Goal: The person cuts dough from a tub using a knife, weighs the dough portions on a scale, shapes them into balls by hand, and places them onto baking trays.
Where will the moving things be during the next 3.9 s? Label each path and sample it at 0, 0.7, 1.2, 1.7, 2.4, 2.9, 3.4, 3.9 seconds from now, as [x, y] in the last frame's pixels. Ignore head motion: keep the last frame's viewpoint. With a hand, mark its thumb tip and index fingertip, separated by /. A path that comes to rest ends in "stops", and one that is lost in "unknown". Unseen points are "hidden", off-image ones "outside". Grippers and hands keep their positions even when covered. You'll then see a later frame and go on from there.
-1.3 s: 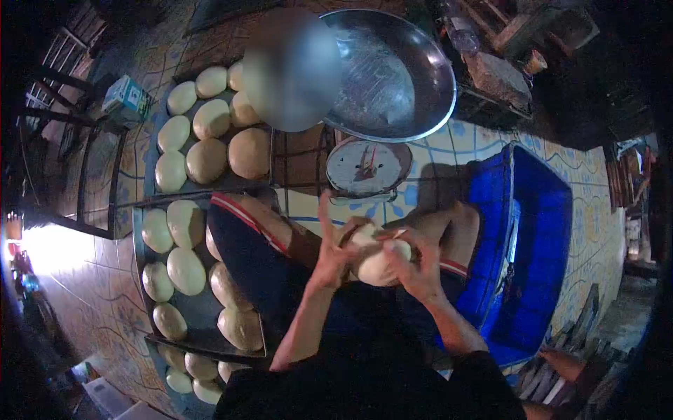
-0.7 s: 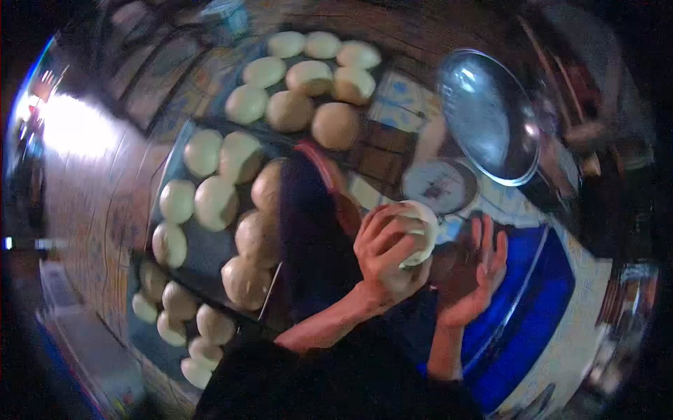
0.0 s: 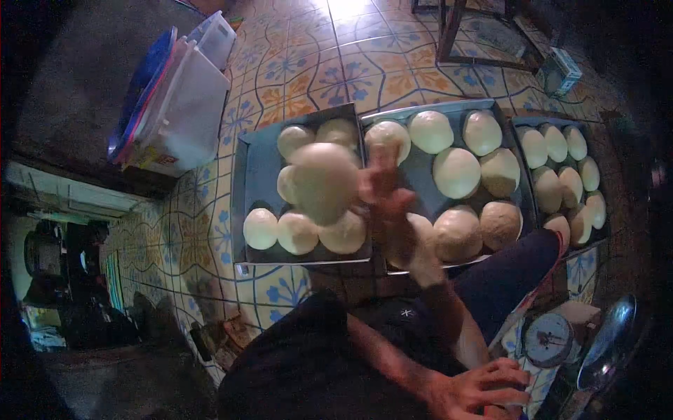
rough lump of dough: hidden outside outside outside outside outside outside [500, 386]
left hand: outside [512, 393]/[528, 383] outside outside [506, 413]/[505, 409] [500, 410]/[500, 410] outside [504, 395]/[509, 382]
right hand: [429, 211]/[415, 189] outside outside outside outside outside outside outside

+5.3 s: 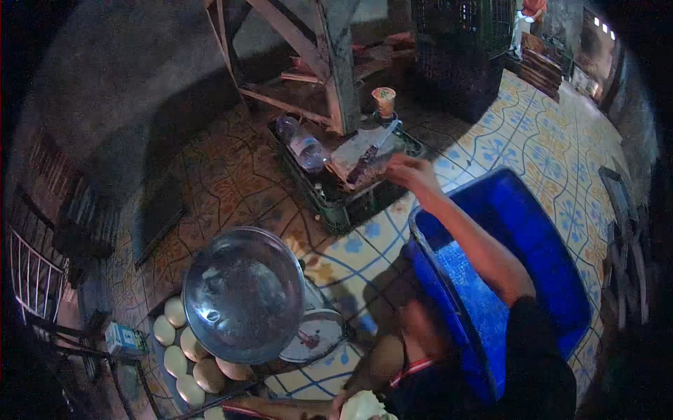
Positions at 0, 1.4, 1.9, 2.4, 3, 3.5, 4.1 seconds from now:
rough lump of dough: [364, 407] [367, 380] [366, 411] outside outside [471, 239] [445, 191]
left hand: [342, 386]/[346, 377] [314, 390]/[339, 361] [294, 418]/[338, 389] outside outside/[307, 413] [412, 196]/[433, 165] [380, 194]/[412, 167]
right hand: [395, 163]/[392, 156] outside outside outside outside/[324, 379] [536, 141]/[497, 163] [451, 182]/[451, 202]

